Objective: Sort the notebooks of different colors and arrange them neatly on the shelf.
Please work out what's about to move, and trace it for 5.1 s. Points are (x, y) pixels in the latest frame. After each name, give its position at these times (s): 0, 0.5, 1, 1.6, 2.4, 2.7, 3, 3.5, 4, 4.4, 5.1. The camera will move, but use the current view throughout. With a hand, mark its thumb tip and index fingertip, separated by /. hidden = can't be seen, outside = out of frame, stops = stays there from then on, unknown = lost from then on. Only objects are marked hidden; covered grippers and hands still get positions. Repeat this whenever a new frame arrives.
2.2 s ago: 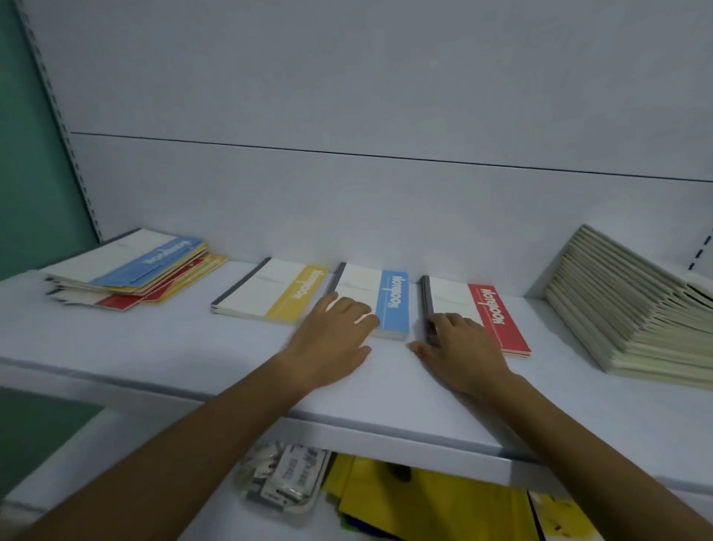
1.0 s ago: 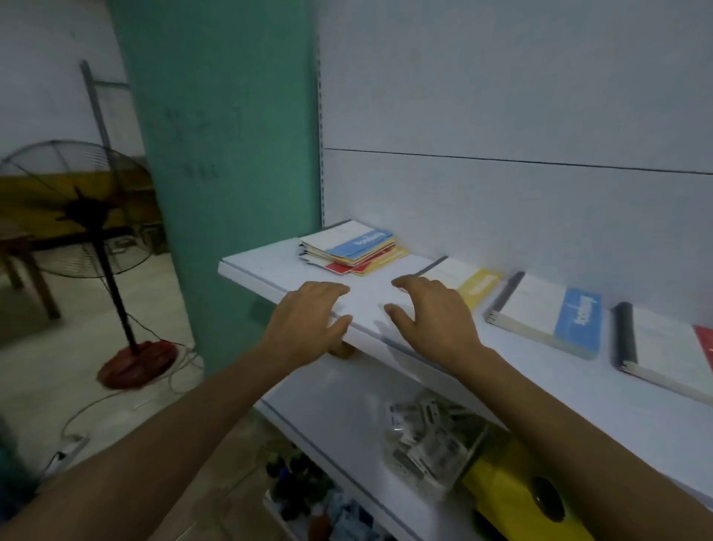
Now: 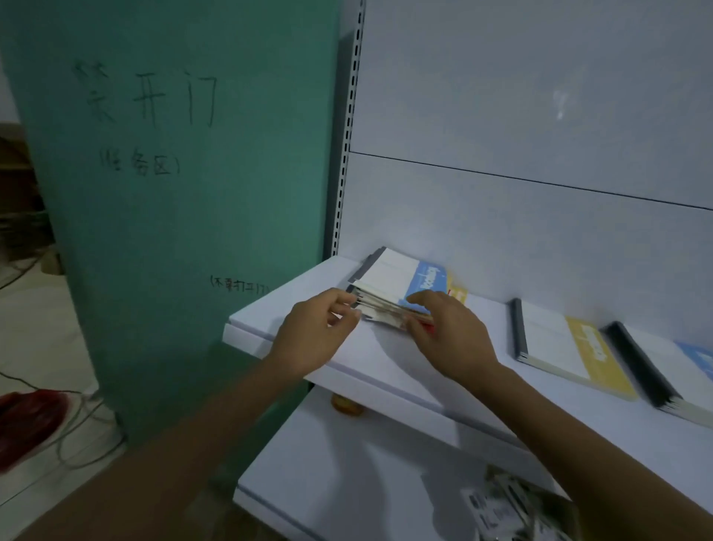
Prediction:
blue and white notebook: (401, 279) (407, 274) (389, 275) (346, 274) (328, 259) (330, 264) (354, 281) (562, 367) outside outside (697, 352)
blue and white notebook: hidden hidden hidden (358, 270) (380, 276) (380, 255) (382, 244) (585, 400) outside outside outside
left hand: (357, 309)/(357, 300) (351, 277)/(357, 281) (352, 266)/(355, 265) (324, 269)/(338, 265) (298, 259)/(305, 255) (302, 260)/(303, 253) (321, 268)/(332, 259) (519, 351)/(543, 352) outside outside outside/(702, 330)
right hand: (407, 315)/(408, 300) (367, 274)/(381, 270) (356, 296)/(382, 283) (293, 305)/(329, 288) (367, 309)/(382, 288) (399, 278)/(398, 276) (405, 271)/(396, 274) (578, 478)/(578, 412) outside outside outside

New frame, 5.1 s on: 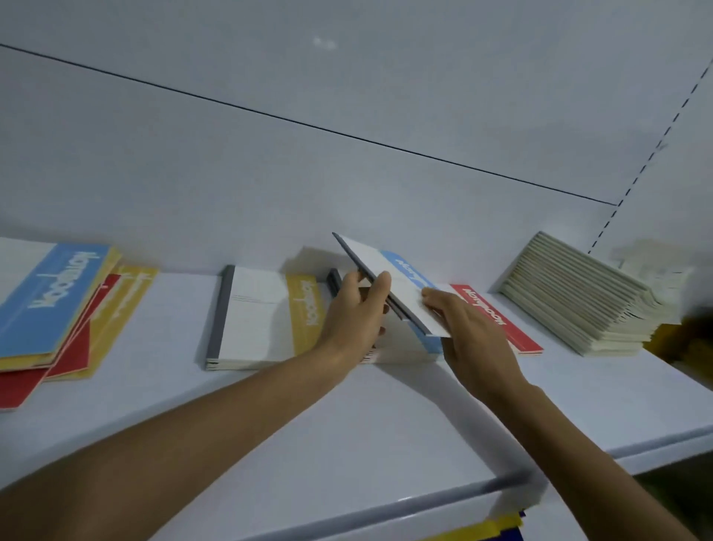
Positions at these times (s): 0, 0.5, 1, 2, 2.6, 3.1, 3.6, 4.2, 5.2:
blue and white notebook: (384, 292) (373, 307) hidden hidden hidden hidden hidden hidden hidden
blue and white notebook: (396, 284) (391, 305) (400, 308) (392, 311) stops
blue and white notebook: (28, 296) (28, 296) (28, 296) (28, 296) (28, 296) (28, 296) (28, 296) (28, 296) outside
left hand: (389, 268)/(384, 273) (404, 317)/(363, 277) (430, 340)/(378, 303) (421, 345)/(384, 314) (405, 350)/(369, 305) (400, 356)/(359, 313) (386, 346)/(356, 305) (21, 456)/(14, 420) outside
right hand: (438, 329)/(425, 299) (392, 335)/(393, 328) (425, 347)/(400, 309) (433, 348)/(408, 303) (421, 359)/(420, 312) (420, 350)/(435, 334) (420, 350)/(422, 305) (158, 420)/(166, 354) outside

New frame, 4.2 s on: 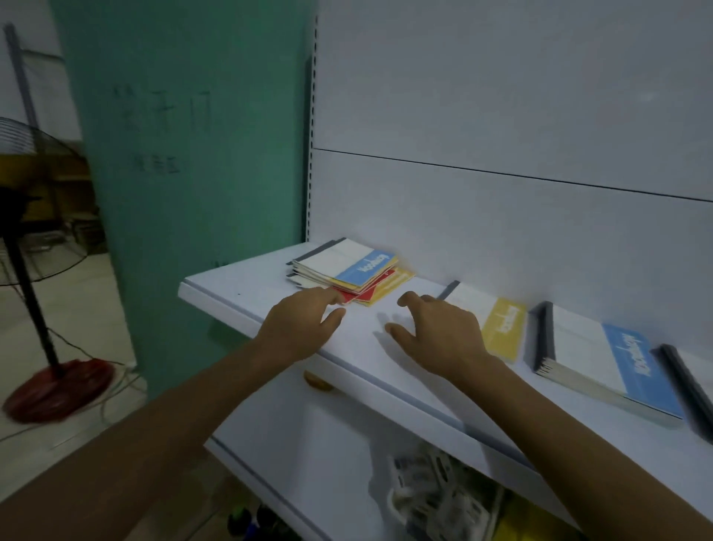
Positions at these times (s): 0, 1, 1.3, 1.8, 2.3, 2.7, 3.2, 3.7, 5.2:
blue and white notebook: (344, 262) (333, 261) (287, 263) (250, 252) (260, 257) (338, 273) (385, 285) (414, 286) (598, 353)
yellow and white notebook: hidden (269, 233) (269, 233) (317, 253) (307, 250) (420, 231) (470, 310) (480, 309) (474, 313)
left hand: (342, 306)/(342, 297) (269, 242)/(282, 259) (265, 231)/(287, 253) (224, 248)/(237, 249) (231, 253)/(240, 248) (309, 266)/(318, 256) (363, 276)/(369, 267) (390, 274)/(397, 265) (584, 353)/(571, 336)
right hand: (385, 314)/(397, 292) (304, 256)/(318, 258) (230, 291)/(262, 252) (292, 275)/(332, 255) (319, 263)/(319, 247) (424, 242)/(443, 245) (432, 322)/(441, 304) (451, 321)/(455, 299) (586, 384)/(604, 353)

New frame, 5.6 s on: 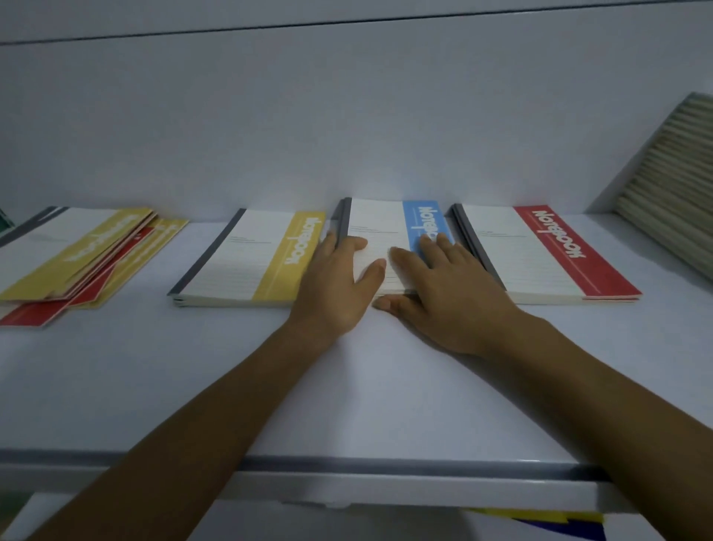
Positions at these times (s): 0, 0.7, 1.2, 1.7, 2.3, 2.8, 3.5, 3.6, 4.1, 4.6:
yellow and white notebook: (65, 252) (65, 252) (65, 252) (65, 252) (65, 252) (90, 247) (56, 241) (33, 266) (6, 245) (11, 251)
left hand: (378, 259)/(363, 241) (318, 307)/(309, 252) (313, 300)/(323, 266) (323, 301)/(314, 232) (26, 293)/(66, 273) outside outside outside outside outside
right hand: (378, 295)/(393, 239) (363, 300)/(374, 260) (358, 308)/(373, 268) (338, 312)/(372, 266) (75, 324)/(98, 285) outside outside outside outside outside

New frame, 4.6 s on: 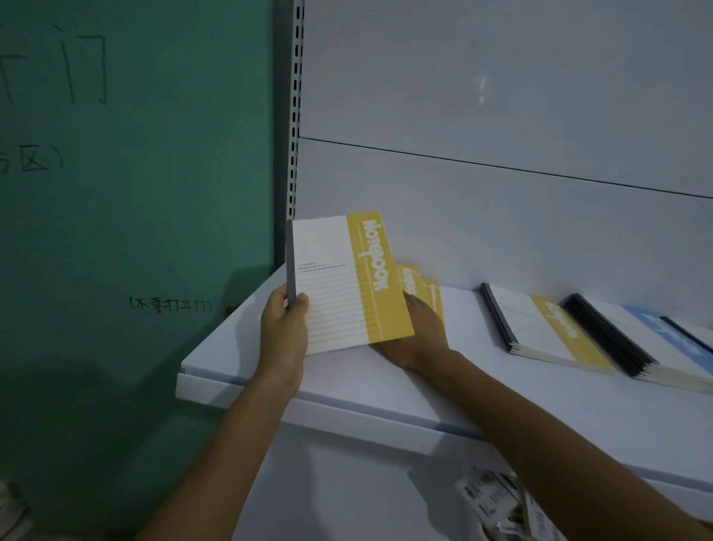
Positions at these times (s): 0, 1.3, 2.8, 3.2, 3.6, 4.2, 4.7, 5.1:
yellow and white notebook: (346, 281) (350, 297) (566, 293) hidden hidden hidden hidden hidden
yellow and white notebook: (407, 297) (392, 270) (599, 290) (550, 309) (561, 319) (546, 320) (549, 325) (549, 325)
left hand: (301, 292)/(305, 276) (307, 283)/(322, 282) (542, 294)/(550, 282) (513, 310)/(506, 302) (546, 306)/(522, 288) (544, 294)/(519, 286) (474, 266)/(479, 267) (344, 306)/(353, 308)
right hand: (365, 321)/(371, 288) (395, 324)/(377, 281) (615, 323)/(644, 296) (579, 331)/(574, 319) (558, 341)/(569, 332) (537, 352)/(555, 329) (462, 339)/(461, 312) (360, 313)/(383, 277)

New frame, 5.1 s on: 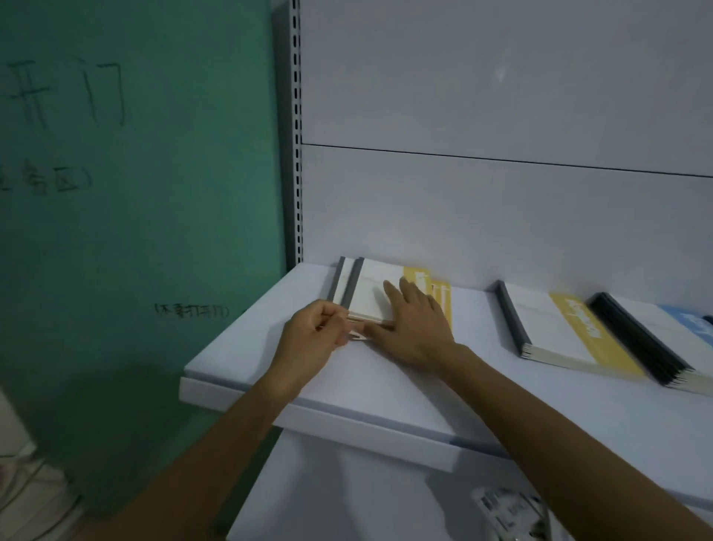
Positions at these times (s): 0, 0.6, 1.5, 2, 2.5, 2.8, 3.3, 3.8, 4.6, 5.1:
yellow and white notebook: (387, 292) (391, 299) (307, 268) (318, 271) (346, 281) (346, 284) (358, 290) (540, 305) outside outside
yellow and white notebook: hidden hidden (378, 299) (389, 309) (416, 217) (361, 272) (368, 289) (580, 313) outside outside
left hand: (340, 312)/(349, 313) (325, 302)/(336, 308) (288, 292)/(287, 277) (293, 292)/(292, 276) (313, 293)/(315, 273) (298, 281)/(317, 271) (329, 304)/(334, 283) (519, 337)/(529, 302) outside outside
right hand: (359, 318)/(385, 280) (390, 312)/(383, 322) (389, 257)/(397, 241) (384, 338)/(378, 306) (444, 262)/(440, 236) (358, 343)/(340, 289) (338, 369)/(350, 307) (626, 349)/(619, 331) outside outside

